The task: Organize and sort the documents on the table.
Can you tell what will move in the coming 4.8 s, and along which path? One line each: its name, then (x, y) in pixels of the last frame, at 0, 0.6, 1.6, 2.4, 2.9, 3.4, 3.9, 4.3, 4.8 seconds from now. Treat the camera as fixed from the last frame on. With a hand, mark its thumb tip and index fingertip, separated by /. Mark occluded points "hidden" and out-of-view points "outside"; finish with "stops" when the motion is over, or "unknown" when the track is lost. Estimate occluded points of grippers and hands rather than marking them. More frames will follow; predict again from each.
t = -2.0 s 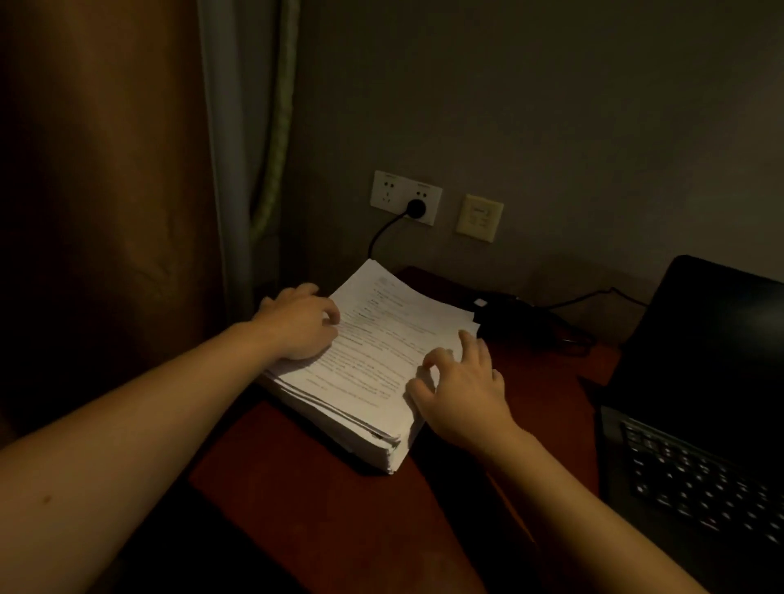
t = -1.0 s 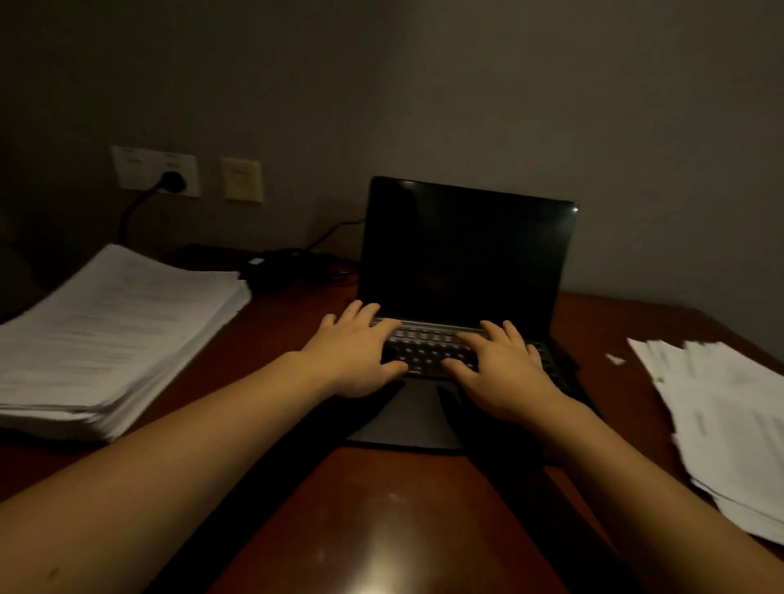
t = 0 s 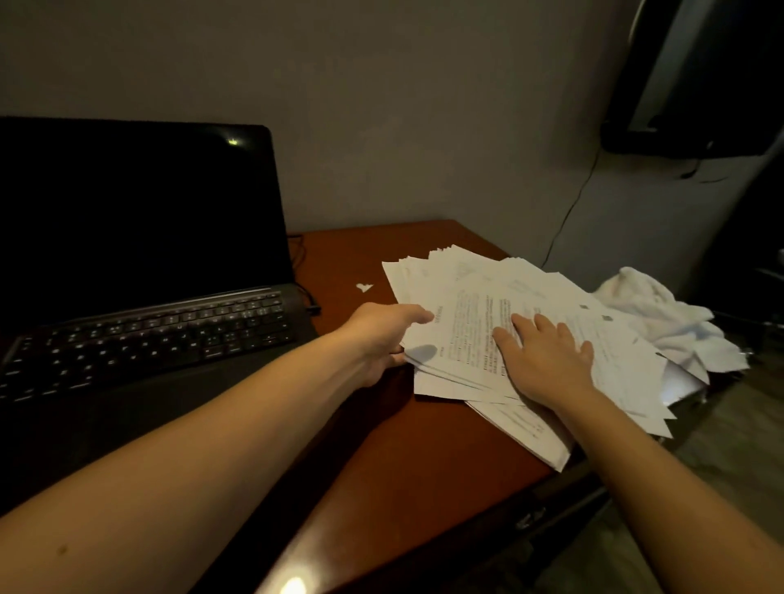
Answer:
bundle of loose white sheets: (502, 337) (501, 329) outside outside outside stops
left hand: (432, 321)/(422, 317) (442, 337)/(444, 314) outside outside outside outside outside outside outside
right hand: (495, 326)/(513, 310) (487, 332)/(502, 316) (94, 364)/(138, 315) (47, 403)/(73, 372) (46, 437)/(35, 350) (17, 444)/(42, 342) (4, 453)/(26, 339) (7, 434)/(54, 325) (21, 428)/(45, 322)

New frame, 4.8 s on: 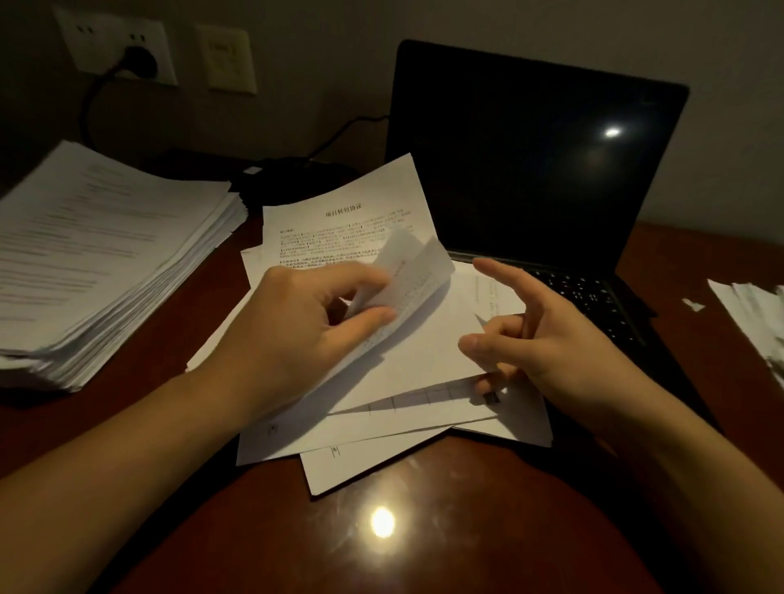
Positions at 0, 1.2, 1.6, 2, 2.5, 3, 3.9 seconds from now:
printed document packet: (355, 263) (373, 272) (372, 273) (373, 271) (369, 276) (375, 278) (429, 288)
left hand: (395, 318)/(406, 287) (389, 331)/(434, 335) (427, 394)/(438, 332) (399, 318)/(405, 319) (439, 377)/(446, 298) (387, 308)/(448, 288) (421, 393)/(453, 273)
right hand: (461, 346)/(474, 254) (475, 357)/(491, 249) (465, 330)/(494, 259) (476, 348)/(484, 256) (466, 317)/(506, 234) (476, 343)/(483, 255) (494, 310)/(546, 235)

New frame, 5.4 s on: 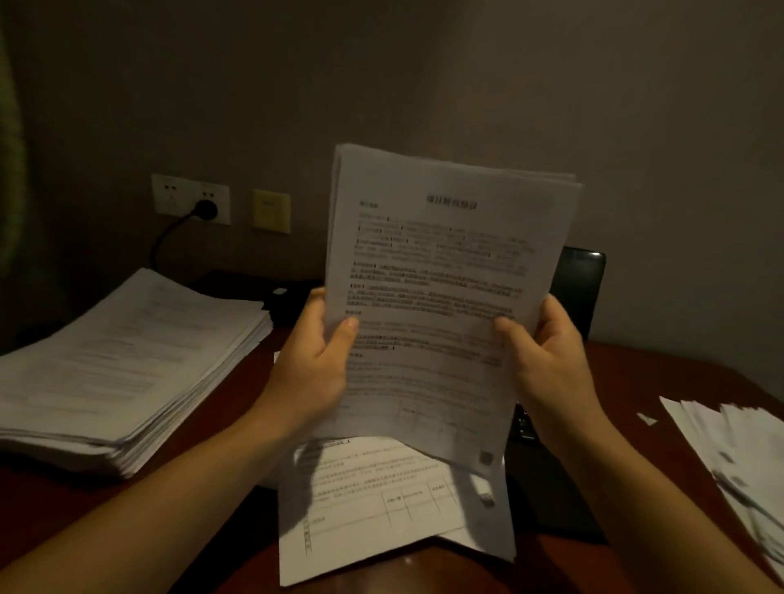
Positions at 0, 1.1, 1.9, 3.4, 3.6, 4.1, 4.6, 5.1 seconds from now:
printed document packet: (435, 306) (189, 340) (125, 348) stops
printed document packet: hidden hidden hidden hidden hidden hidden (324, 436) (371, 421)
bundle of loose white sheets: (386, 496) (386, 496) (386, 496) (396, 464) (390, 468) (389, 467) (325, 569) (325, 569)
left hand: (354, 316)/(361, 296) (65, 312)/(106, 294) (277, 392)/(283, 362) (309, 404)/(313, 408) (302, 427)/(314, 413) (417, 390)/(425, 359) (385, 450)/(372, 397) (425, 495)/(444, 432)
right hand: (499, 317)/(499, 292) (217, 363)/(249, 304) (344, 399)/(347, 387) (465, 424)/(461, 395) (463, 427)/(452, 395) (443, 405)/(436, 382) (450, 416)/(445, 385) (463, 444)/(467, 395)

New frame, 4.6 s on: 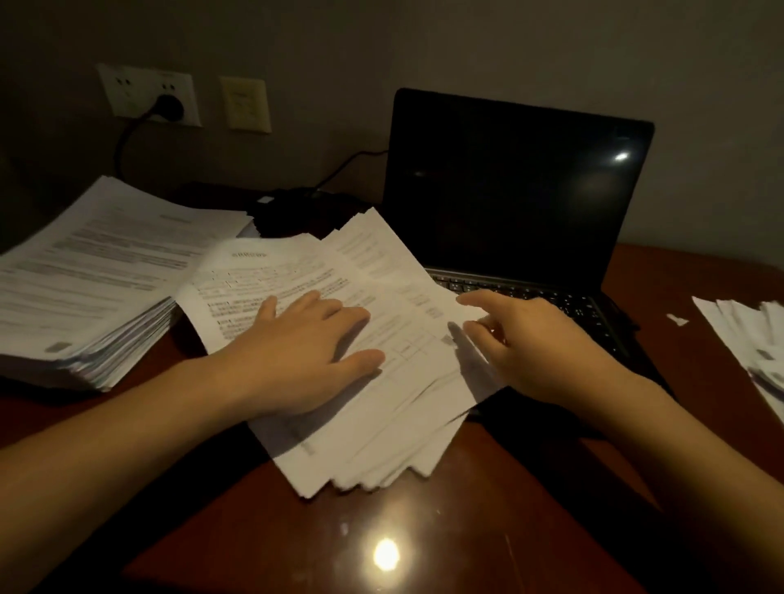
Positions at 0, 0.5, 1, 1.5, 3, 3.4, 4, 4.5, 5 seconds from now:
printed document packet: (318, 343) (371, 326) (356, 335) (361, 324) (338, 318) (337, 319) (340, 315) (338, 316) (357, 302)
left hand: (386, 354)/(371, 302) (432, 398)/(453, 335) (417, 412)/(418, 323) (433, 430)/(434, 325) (411, 393)/(427, 346) (408, 391)/(418, 335) (389, 351)/(416, 277) (408, 390)/(431, 297) (407, 366)/(419, 313)
right hand: (460, 318)/(454, 287) (475, 347)/(479, 296) (452, 389)/(447, 298) (448, 374)/(448, 293) (423, 374)/(450, 278) (436, 381)/(446, 285) (426, 381)/(446, 285) (422, 380)/(444, 286) (472, 355)/(480, 267)

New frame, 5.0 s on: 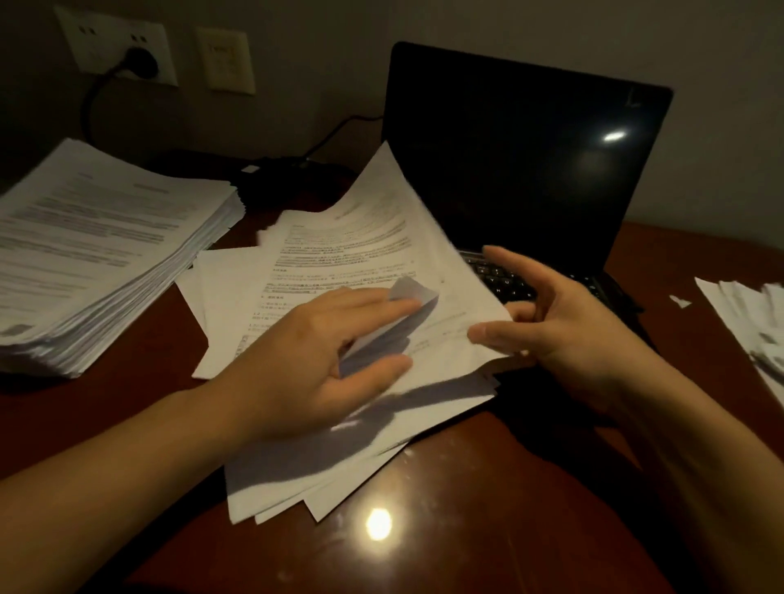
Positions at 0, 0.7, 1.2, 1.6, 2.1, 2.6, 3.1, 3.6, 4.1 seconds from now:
printed document packet: (349, 282) (334, 280) (331, 285) (330, 289) (334, 284) (333, 289) stops
left hand: (403, 352)/(417, 294) (390, 355)/(409, 317) (381, 317)/(405, 252) (407, 394)/(419, 324) (389, 327)/(389, 333) (384, 323)/(417, 252) (387, 327)/(398, 311) (394, 340)/(420, 305) (394, 324)/(386, 322)
right hand: (472, 339)/(482, 244) (433, 342)/(461, 252) (452, 345)/(468, 248) (433, 336)/(466, 252) (461, 347)/(463, 256) (453, 340)/(468, 251) (457, 338)/(470, 250) (448, 329)/(471, 251) (465, 316)/(487, 238)

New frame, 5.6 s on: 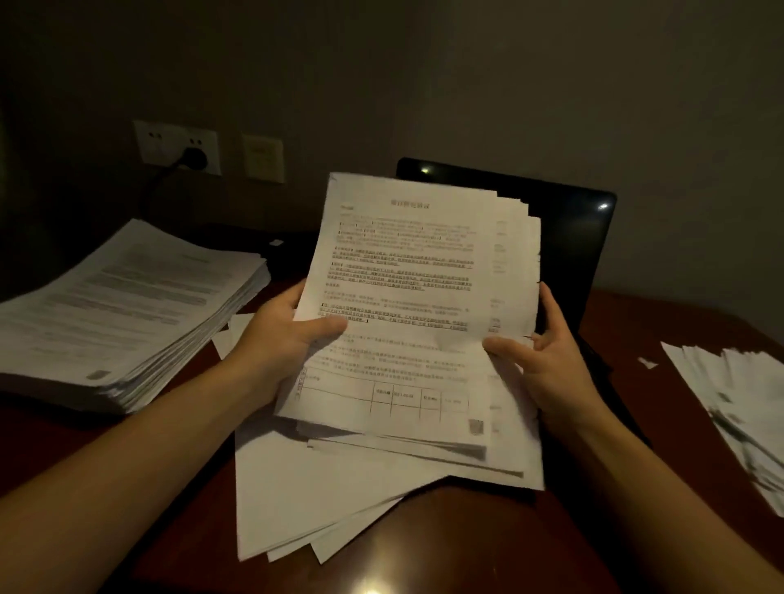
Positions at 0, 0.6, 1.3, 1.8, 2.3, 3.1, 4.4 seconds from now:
printed document packet: (410, 318) (436, 237) (427, 255) (344, 258) (168, 286) (105, 305) (105, 305)
bundle of loose white sheets: (318, 484) (318, 484) (318, 484) (318, 484) (318, 484) (318, 484) (394, 429)
left hand: (343, 319)/(342, 287) (358, 248)/(364, 236) (345, 250)/(356, 240) (257, 234)/(266, 225) (81, 246)/(94, 230) (243, 303)/(260, 270) (322, 337)/(327, 313)
right hand: (486, 344)/(536, 280) (481, 260)/(502, 225) (481, 265)/(497, 232) (394, 256)/(390, 235) (221, 286)/(244, 244) (252, 363)/(267, 332) (307, 385)/(349, 320)

